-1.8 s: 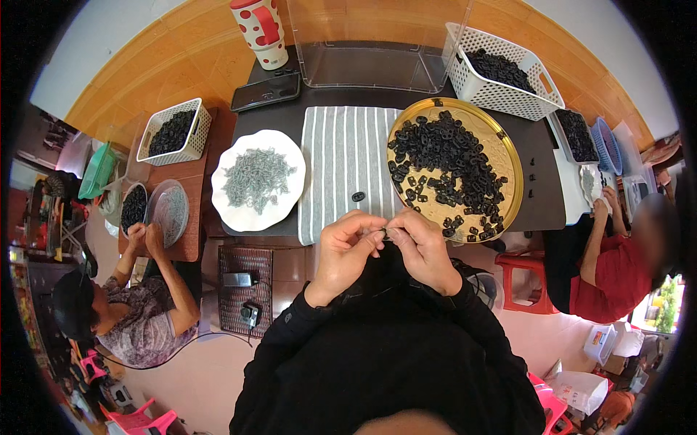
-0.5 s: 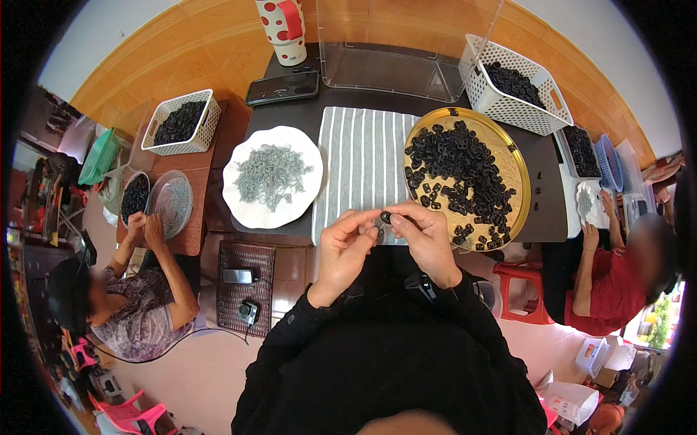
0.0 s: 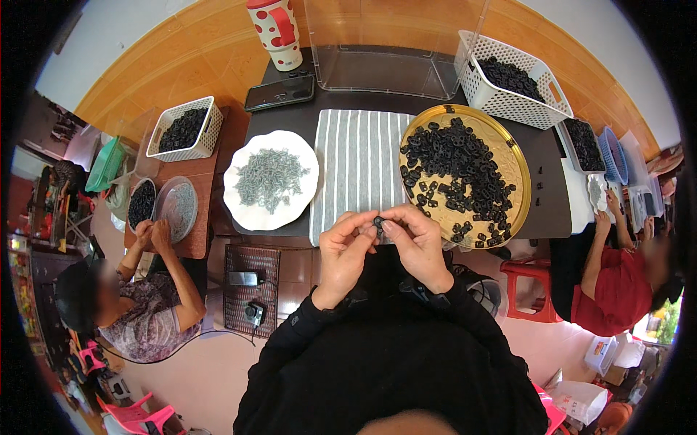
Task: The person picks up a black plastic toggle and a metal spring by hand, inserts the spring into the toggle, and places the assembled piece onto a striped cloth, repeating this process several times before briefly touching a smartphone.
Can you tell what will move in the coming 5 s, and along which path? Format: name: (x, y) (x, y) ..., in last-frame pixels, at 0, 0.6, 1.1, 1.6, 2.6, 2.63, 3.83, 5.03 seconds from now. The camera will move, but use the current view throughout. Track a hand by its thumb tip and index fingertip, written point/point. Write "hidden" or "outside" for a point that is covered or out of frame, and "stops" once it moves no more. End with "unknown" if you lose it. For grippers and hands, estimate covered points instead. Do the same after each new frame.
black plastic toggle housing: (378, 222) (386, 232) (392, 235) (388, 233) (387, 230) (387, 230) (398, 231) (399, 238)
left hand: (374, 230)/(378, 212) (379, 240)/(382, 222) (385, 243)/(386, 223) (383, 242)/(387, 223) (382, 240)/(385, 220) (382, 240)/(385, 219) (392, 243)/(394, 224) (391, 246)/(393, 226)
right hand: (384, 226)/(380, 215) (390, 240)/(389, 221) (396, 242)/(396, 222) (399, 234)/(392, 223) (399, 234)/(391, 220) (398, 235)/(391, 220) (403, 238)/(402, 224) (403, 243)/(402, 226)

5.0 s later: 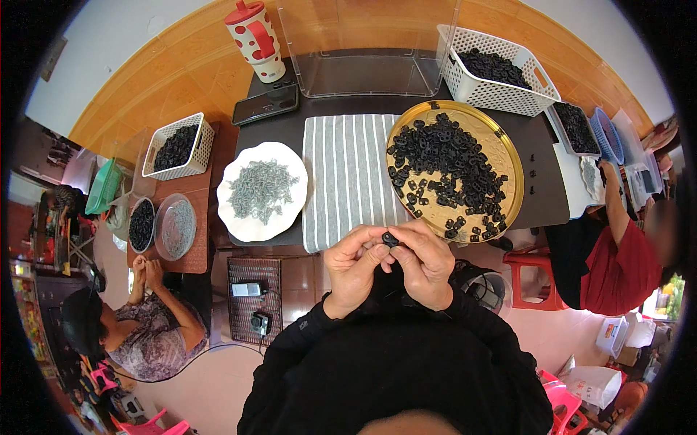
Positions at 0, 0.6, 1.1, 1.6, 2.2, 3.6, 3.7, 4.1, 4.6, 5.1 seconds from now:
black plastic toggle housing: hidden hidden hidden hidden (430, 220) hidden hidden (375, 209) stops
left hand: (384, 247)/(384, 227) (375, 242)/(377, 221) (382, 242)/(384, 226) (394, 246)/(398, 231) (412, 244)/(417, 229) (383, 221)/(385, 208) (385, 223)/(388, 211) (412, 242)/(421, 235) (404, 241)/(411, 240) (400, 235)/(405, 235)
right hand: (395, 244)/(393, 226) (478, 149)/(476, 137) (472, 203)/(470, 197) (445, 216)/(445, 209) (440, 227)/(441, 220) (439, 218)/(439, 211) (439, 216)/(439, 211) (428, 242)/(425, 237) (446, 232)/(447, 227) (447, 218)/(452, 213)

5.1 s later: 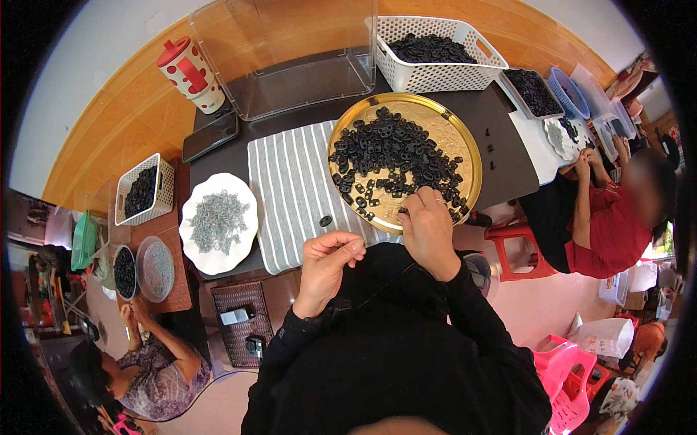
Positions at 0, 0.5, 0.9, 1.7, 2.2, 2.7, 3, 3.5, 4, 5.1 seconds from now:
black plastic toggle housing: (326, 221) (326, 221) (326, 221) (326, 221) (326, 221) (331, 229) (335, 234) (341, 242) (342, 244) (343, 250)
small black toggle insert with spring: (403, 211) (376, 238) (371, 240) (369, 235) (343, 243) (322, 243) (320, 242) (348, 252) (348, 254) hidden
left hand: (356, 241)/(362, 240) (362, 243)/(366, 240) (362, 244)/(367, 243) (366, 244)/(367, 237) (338, 249)/(339, 243) (315, 246)/(311, 237) (314, 247)/(307, 229) (341, 257)/(340, 232) (342, 258)/(342, 238) (336, 254)/(338, 242)
right hand: (405, 213)/(409, 208) (383, 236)/(377, 231) (379, 237)/(375, 232) (376, 235)/(377, 230) (351, 245)/(349, 239) (331, 227)/(329, 222) (350, 239)/(345, 234) (349, 238)/(345, 236) (350, 240)/(346, 239) (349, 261)/(341, 243)

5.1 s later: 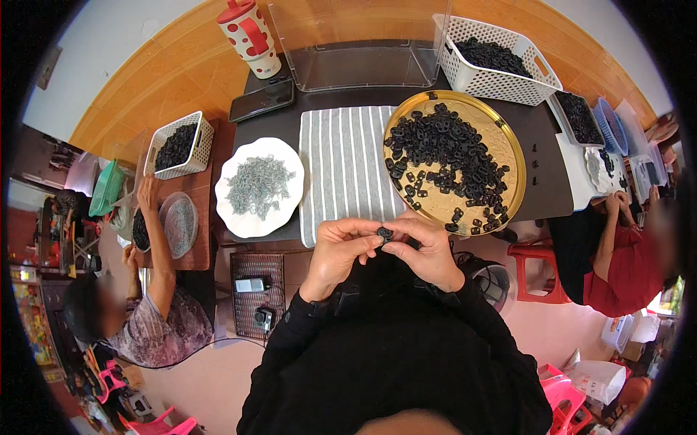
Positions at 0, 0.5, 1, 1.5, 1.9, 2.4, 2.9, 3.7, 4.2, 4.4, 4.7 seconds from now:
black plastic toggle housing: (384, 234) (385, 236) (386, 236) (386, 229) (391, 230) (391, 234) (423, 227) hidden hidden hidden hidden
left hand: (375, 237)/(380, 225) (377, 241)/(381, 227) (377, 239)/(380, 226) (378, 233)/(380, 219) (383, 237)/(385, 221) (386, 239)/(387, 225) (385, 239)/(387, 220) (389, 235)/(393, 221) (402, 230)/(407, 218) (407, 229)/(414, 218) (418, 243)/(426, 231)
right hand: (387, 246)/(384, 227) (394, 234)/(389, 228) (394, 235)/(390, 230) (390, 238)/(388, 221) (394, 237)/(393, 222) (395, 241)/(396, 223) (427, 237)/(423, 224) (450, 190)/(450, 182) (454, 195)/(450, 191) (455, 203)/(453, 199) (427, 261)/(432, 252)

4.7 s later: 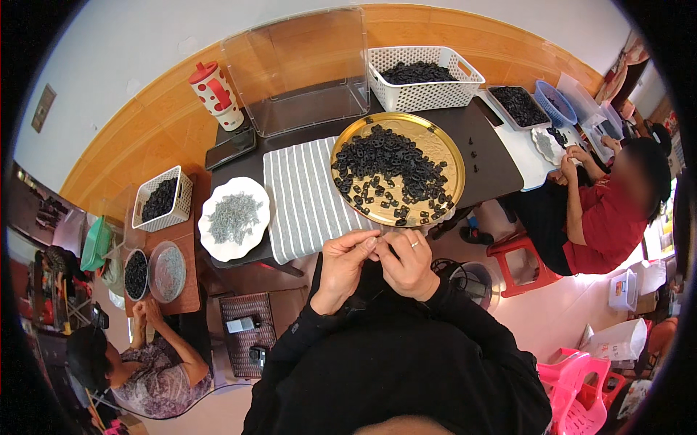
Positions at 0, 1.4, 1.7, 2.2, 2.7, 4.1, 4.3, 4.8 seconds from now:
small black toggle insert with spring: hidden (367, 246) (375, 239) (383, 228) (375, 230) (347, 228) stops
left hand: (372, 240)/(378, 229) (361, 246)/(368, 235) (368, 239)/(376, 229) (374, 232)/(378, 217) (371, 233)/(373, 218) (342, 230)/(344, 216) stops
right hand: (382, 253)/(383, 242) (416, 219)/(416, 216) (413, 216)/(412, 211) (388, 219)/(384, 218) (379, 228)/(382, 226) (376, 209)/(374, 206) (381, 211)/(373, 205) (384, 210)/(375, 204)

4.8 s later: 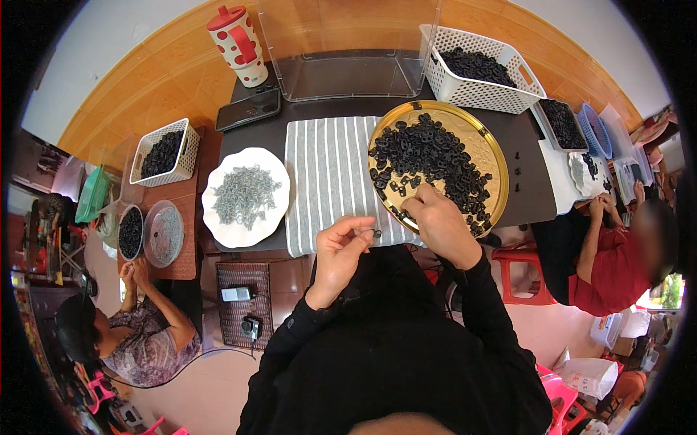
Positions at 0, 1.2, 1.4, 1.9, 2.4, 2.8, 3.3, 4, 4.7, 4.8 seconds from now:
black plastic toggle housing: (404, 213) (388, 230) (387, 231) (384, 232) (383, 232) (383, 230) (384, 232) (385, 234) stops
small black toggle insert with spring: (377, 233) (391, 242) (390, 241) (388, 241) (385, 241) hidden hidden hidden hidden hidden
left hand: (370, 234)/(375, 221) (381, 245)/(387, 220) (379, 245)/(386, 222) (378, 244)/(384, 222) (379, 242)/(383, 222) (376, 239)/(378, 219) (377, 242)/(380, 222) stops
right hand: (418, 215)/(409, 205) (396, 226)/(394, 226) (394, 227)/(393, 228) unknown

